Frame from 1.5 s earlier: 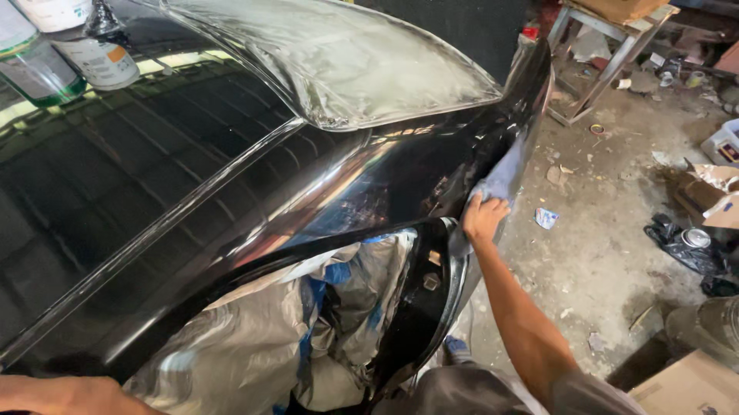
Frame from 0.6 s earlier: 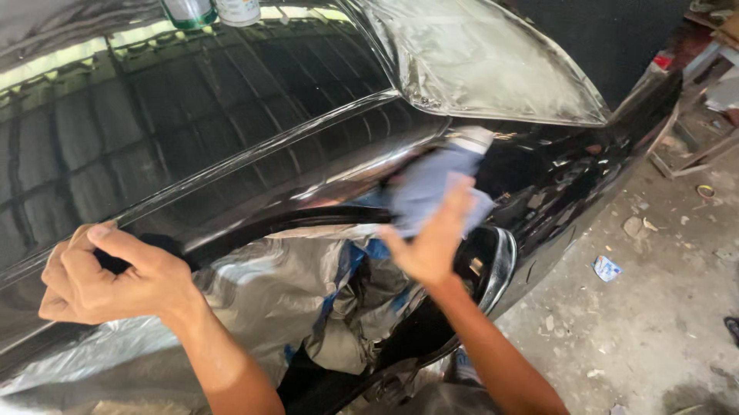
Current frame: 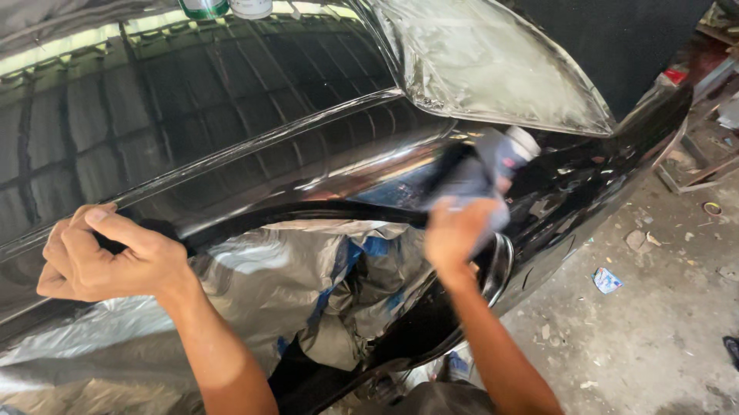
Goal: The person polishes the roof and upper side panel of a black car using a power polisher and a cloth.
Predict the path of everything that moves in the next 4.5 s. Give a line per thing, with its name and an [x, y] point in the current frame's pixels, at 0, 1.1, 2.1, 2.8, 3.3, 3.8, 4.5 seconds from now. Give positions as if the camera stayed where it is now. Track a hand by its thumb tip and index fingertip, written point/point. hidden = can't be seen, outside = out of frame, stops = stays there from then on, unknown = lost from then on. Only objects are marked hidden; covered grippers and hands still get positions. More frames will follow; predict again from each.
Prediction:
blue-gray cloth with white tag: [476, 184] [432, 222] [464, 199] [404, 200] [405, 200] [385, 189] [431, 222]
left hand: [95, 218]/[109, 211] [85, 228]/[112, 223] [159, 212]/[144, 204] [356, 211]/[343, 176] [362, 216]/[343, 179] [381, 239]/[363, 185] [303, 233]/[367, 155]
right hand: [442, 202]/[473, 196] [425, 249]/[438, 206] [447, 215]/[468, 177] [405, 241]/[395, 194] [401, 248]/[393, 195] [378, 235]/[386, 197] [422, 259]/[444, 216]

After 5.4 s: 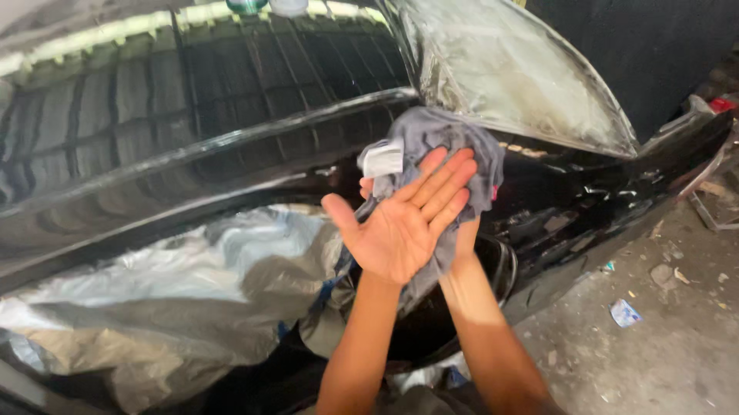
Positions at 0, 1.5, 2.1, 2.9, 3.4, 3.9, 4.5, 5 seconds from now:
blue-gray cloth with white tag: [436, 167] [481, 170] [426, 208] [418, 192] [429, 185] [435, 184] [436, 233] [444, 225]
left hand: [324, 188]/[438, 149] [442, 274]/[461, 166] [347, 269]/[445, 221] [321, 204]/[380, 195] [344, 207]/[412, 204] [413, 284]/[445, 211] [419, 215]/[384, 187] [436, 284]/[358, 196]
right hand: [448, 177]/[416, 157] [478, 171]/[473, 165] [417, 205]/[418, 191] [419, 211]/[413, 170] [429, 188]/[427, 168] [431, 156]/[428, 158] [440, 206]/[419, 202] [440, 218]/[423, 194]

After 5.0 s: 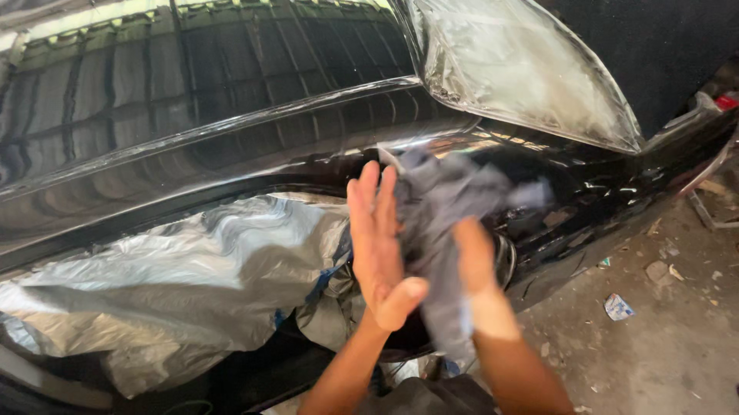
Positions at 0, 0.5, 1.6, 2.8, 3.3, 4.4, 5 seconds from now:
blue-gray cloth with white tag: [445, 219] [446, 251] [420, 258] [449, 201] [450, 215] [448, 207] [440, 248]
left hand: [434, 282]/[356, 186] [413, 352]/[448, 220] [370, 331]/[401, 254] [467, 327]/[411, 206] [452, 310]/[406, 196] [448, 294]/[420, 226] [410, 363]/[432, 298]
right hand: [440, 212]/[423, 186] [433, 230]/[435, 209] [409, 261]/[411, 228] [446, 192]/[444, 187] [451, 200]/[451, 187] [431, 242]/[430, 222] [423, 257]/[427, 253]

